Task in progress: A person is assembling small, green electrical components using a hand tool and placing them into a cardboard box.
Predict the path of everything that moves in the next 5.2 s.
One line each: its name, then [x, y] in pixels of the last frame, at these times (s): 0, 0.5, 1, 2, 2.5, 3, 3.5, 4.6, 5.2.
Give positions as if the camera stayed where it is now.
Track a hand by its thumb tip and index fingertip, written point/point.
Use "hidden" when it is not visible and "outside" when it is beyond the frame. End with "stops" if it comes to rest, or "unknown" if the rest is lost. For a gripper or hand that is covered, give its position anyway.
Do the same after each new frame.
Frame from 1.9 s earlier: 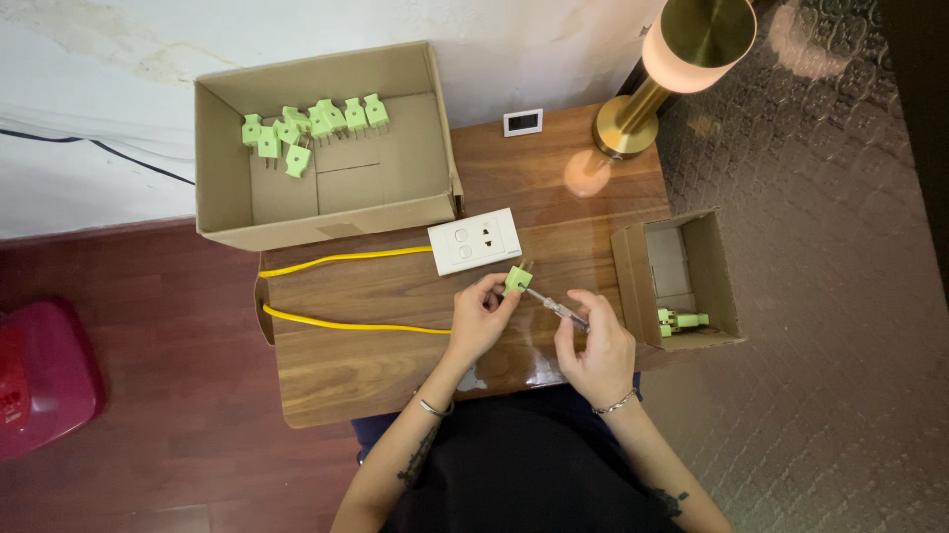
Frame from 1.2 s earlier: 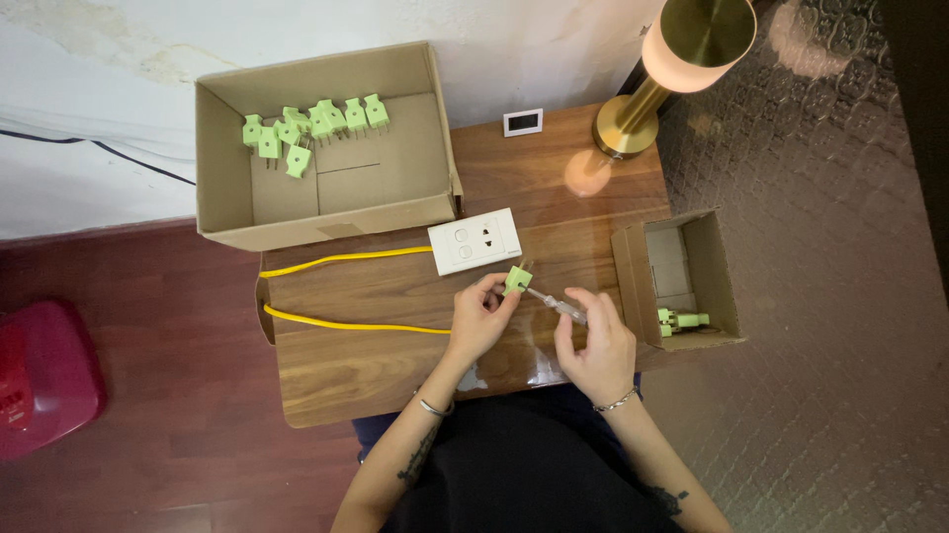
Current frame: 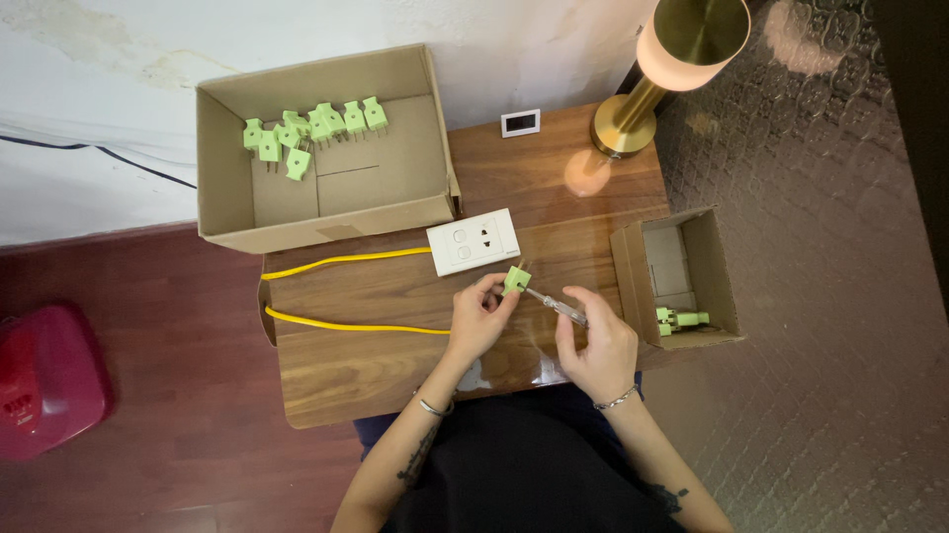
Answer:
right hand: [558, 312]/[558, 290] [556, 314]/[558, 294] [556, 314]/[552, 294] [548, 316]/[558, 311] [554, 305]/[559, 302] [556, 314]/[558, 308] [549, 311]/[561, 305] [557, 312]/[557, 305] [549, 315]/[550, 309]

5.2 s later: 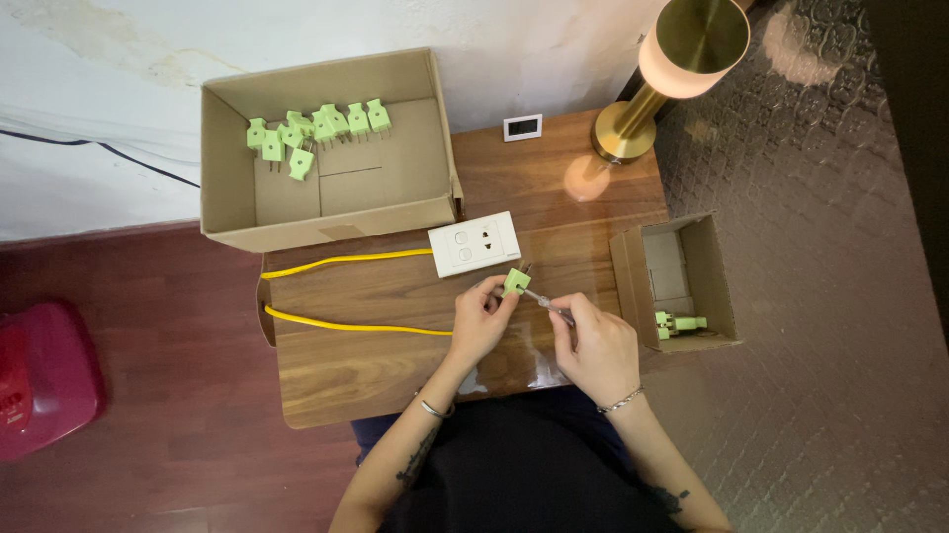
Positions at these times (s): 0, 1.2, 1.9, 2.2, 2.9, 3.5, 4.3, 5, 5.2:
clear-handled screwdriver: [550, 305] [553, 305] [551, 304] [552, 304] [551, 303] [550, 302] [564, 250] [552, 250] [552, 250]
right hand: [551, 317]/[552, 310] [551, 314]/[552, 305] [547, 312]/[553, 308] [548, 307]/[557, 307] [547, 303]/[558, 308] [548, 304]/[557, 306] [559, 266]/[569, 267] [544, 278]/[544, 264] [526, 289]/[517, 273]

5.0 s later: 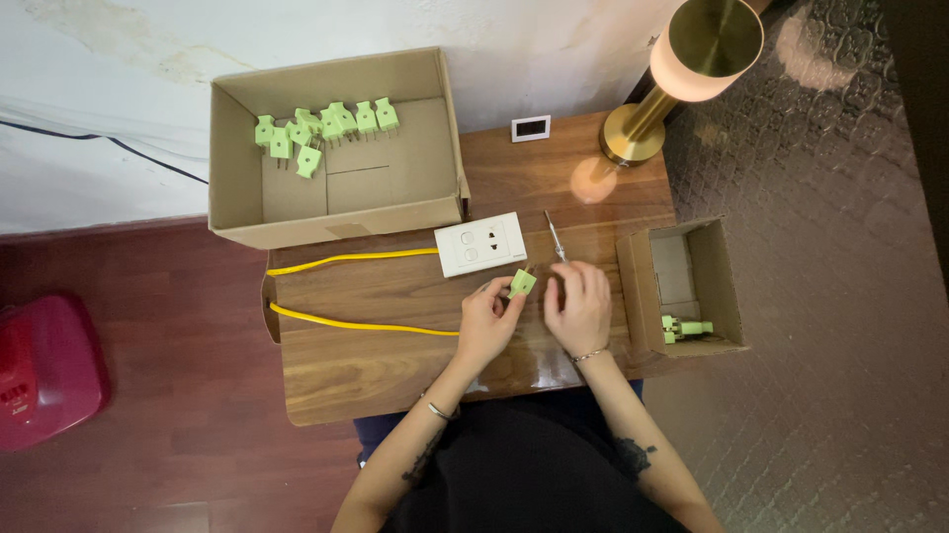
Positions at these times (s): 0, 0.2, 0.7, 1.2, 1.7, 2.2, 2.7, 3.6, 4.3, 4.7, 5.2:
green plug: [522, 283] [518, 281] [501, 273] [501, 230] [498, 235] stops
yellow cable: [362, 326] [362, 327] [362, 327] [375, 275] stops
left hand: [515, 294]/[514, 279] [516, 295]/[511, 273] [501, 287]/[488, 270] [475, 276]/[461, 261] [477, 257]/[460, 237] stops
right hand: [550, 279]/[550, 265] [531, 290]/[523, 274] [507, 268]/[492, 256] [485, 235]/[482, 222] [481, 243]/[486, 227] stops

